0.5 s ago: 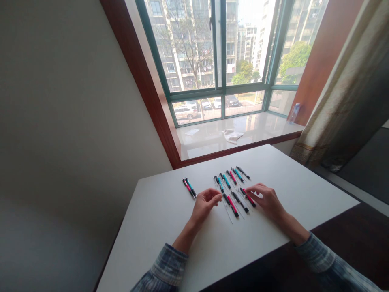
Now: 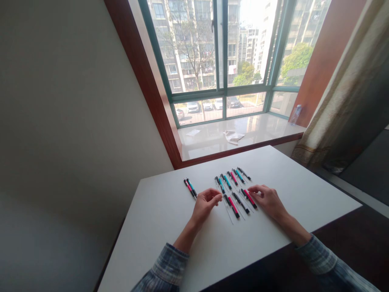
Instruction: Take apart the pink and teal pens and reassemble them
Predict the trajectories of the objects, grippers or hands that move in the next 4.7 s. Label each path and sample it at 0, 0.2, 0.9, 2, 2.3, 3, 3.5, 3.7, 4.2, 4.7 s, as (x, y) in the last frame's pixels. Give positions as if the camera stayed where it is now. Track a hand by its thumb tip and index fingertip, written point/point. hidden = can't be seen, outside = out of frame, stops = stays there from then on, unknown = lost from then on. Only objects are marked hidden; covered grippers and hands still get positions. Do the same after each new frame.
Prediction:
pink pen: (189, 189) (189, 189) (189, 189) (185, 188) (191, 184) (218, 178) (219, 176) (218, 176) (218, 178) (218, 180)
black pen grip section: (194, 197) (194, 197) hidden (190, 186) (196, 181) (223, 176) (223, 176) (221, 175) (221, 176) (221, 178)
left hand: (224, 195)/(223, 197) (224, 195)/(223, 198) (186, 195)/(194, 193) (188, 189)/(191, 189) (194, 182)/(198, 182) (221, 182)/(223, 179) stops
right hand: (251, 192)/(248, 192) (249, 193)/(247, 193) (252, 191)/(249, 190) (252, 189)/(250, 189) (252, 181)/(255, 188) (226, 173)/(236, 181) (224, 174)/(231, 181) (224, 176)/(224, 178) (225, 176)/(222, 176) (249, 174)/(247, 173)

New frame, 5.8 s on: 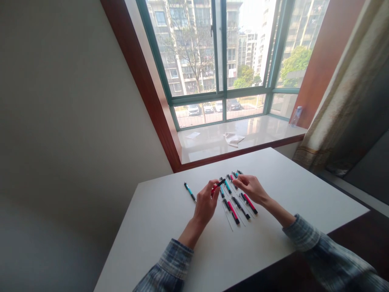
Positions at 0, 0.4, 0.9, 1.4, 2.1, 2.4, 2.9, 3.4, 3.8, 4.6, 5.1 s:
black pen grip section: (221, 182) (221, 186) (222, 185) (222, 185) (221, 182) (222, 183) (222, 184) (223, 184) (223, 183) (240, 166) (254, 187)
left hand: (219, 188)/(220, 184) (221, 190)/(222, 186) (222, 189)/(223, 190) (221, 188)/(223, 193) (220, 188)/(222, 194) (221, 189)/(222, 192) (221, 189)/(223, 194) (221, 190)/(223, 195) (221, 189)/(223, 194) (221, 189)/(222, 190) (217, 186)/(218, 186)
right hand: (232, 182)/(245, 189) (223, 179)/(234, 188) (224, 179)/(235, 188) (224, 180)/(232, 187) (224, 183)/(222, 180) (224, 182)/(222, 176) (226, 181)/(224, 173) (226, 182)/(224, 172) (226, 181)/(224, 173) (244, 164)/(243, 161) (254, 189)/(252, 186)

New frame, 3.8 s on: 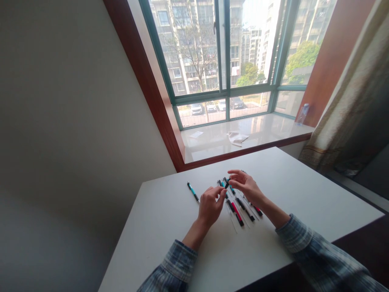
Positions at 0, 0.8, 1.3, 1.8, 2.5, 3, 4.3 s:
pink pen: (222, 190) (222, 190) (217, 186) (217, 186) (217, 186) (224, 193) (225, 199)
black pen grip section: (227, 184) (246, 167) (260, 189) (258, 192) stops
left hand: (226, 190)/(227, 195) (226, 190)/(227, 191) (221, 187)/(222, 187) (222, 187)/(223, 187) (222, 187)/(223, 188) (229, 194)/(229, 193) (238, 199)/(237, 204)
right hand: (231, 182)/(228, 173) (250, 164)/(249, 161) (259, 190)/(257, 187) (260, 196)/(256, 189) (257, 195)/(255, 189) (239, 196)/(235, 189) (236, 207)/(234, 204)

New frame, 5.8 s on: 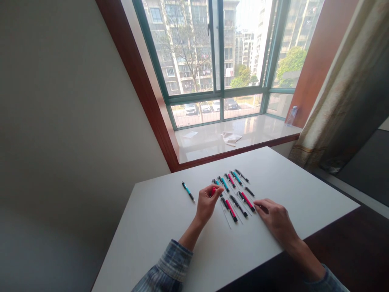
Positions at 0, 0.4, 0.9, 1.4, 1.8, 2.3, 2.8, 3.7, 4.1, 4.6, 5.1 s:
pink pen: (214, 191) (215, 191) (224, 203) (224, 203) (220, 199) (217, 195) (221, 189) (231, 192) (236, 192) (243, 189) (263, 194)
left hand: (224, 188)/(225, 192) (225, 188)/(226, 193) (240, 206)/(239, 209) (239, 206)/(239, 209) (235, 201)/(235, 200) (227, 191)/(231, 192) (227, 189)/(229, 186) (227, 187)/(227, 186) (234, 196)/(232, 193) stops
right hand: (255, 206)/(252, 204) (256, 206)/(253, 204) (239, 208)/(233, 196) (237, 208)/(228, 201) (249, 191)/(243, 184) (250, 194)/(244, 187) (243, 197)/(239, 195) (239, 195)/(239, 195) (246, 188)/(248, 183) (253, 188)/(253, 185) (266, 198)/(265, 195)

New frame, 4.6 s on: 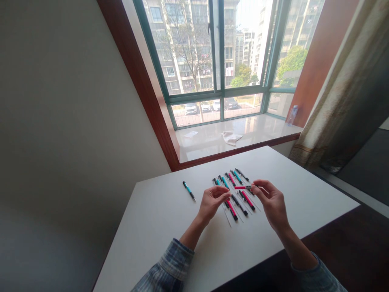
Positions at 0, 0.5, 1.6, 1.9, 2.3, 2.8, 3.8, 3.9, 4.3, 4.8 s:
pink pen: (243, 188) (263, 193) (256, 194) (255, 193) (256, 197) stops
left hand: (233, 194)/(231, 193) (232, 194)/(230, 193) (232, 194)/(230, 193) (232, 194)/(231, 193) (233, 195)/(233, 195) (239, 205)/(240, 206) (228, 190)/(227, 193) (228, 190)/(227, 193) (228, 189)/(228, 192) (220, 192)/(222, 194)
right hand: (253, 187)/(253, 184) (266, 197)/(265, 194) (260, 201)/(257, 200) (259, 201)/(257, 201) (258, 199)/(256, 196) (239, 207)/(238, 204) (253, 194)/(251, 194) (253, 194)/(251, 194) (253, 194)/(250, 194) (256, 192)/(253, 191)

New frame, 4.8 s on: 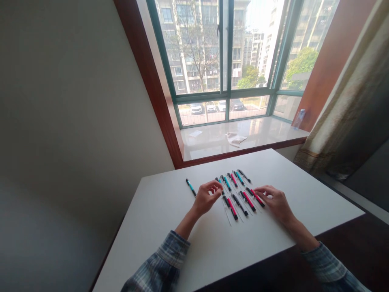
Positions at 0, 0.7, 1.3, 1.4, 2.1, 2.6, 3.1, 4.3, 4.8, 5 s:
teal pen: (191, 187) (194, 190) (204, 187) stops
left hand: (221, 190)/(223, 192) (196, 191)/(199, 193) (207, 186)/(210, 186) (208, 187)/(211, 186) (210, 188)/(212, 186) (209, 187)/(209, 186) (209, 186)/(210, 186) (208, 183)/(212, 187) (206, 185)/(208, 182) (208, 187)/(207, 185)
right hand: (256, 192)/(254, 191) (260, 188)/(259, 187) (217, 173)/(229, 183) (214, 172)/(227, 182) (211, 181)/(218, 191) (210, 183)/(211, 185) (210, 183)/(210, 184) (213, 179)/(212, 177) (249, 168)/(249, 163) (254, 180)/(253, 175)

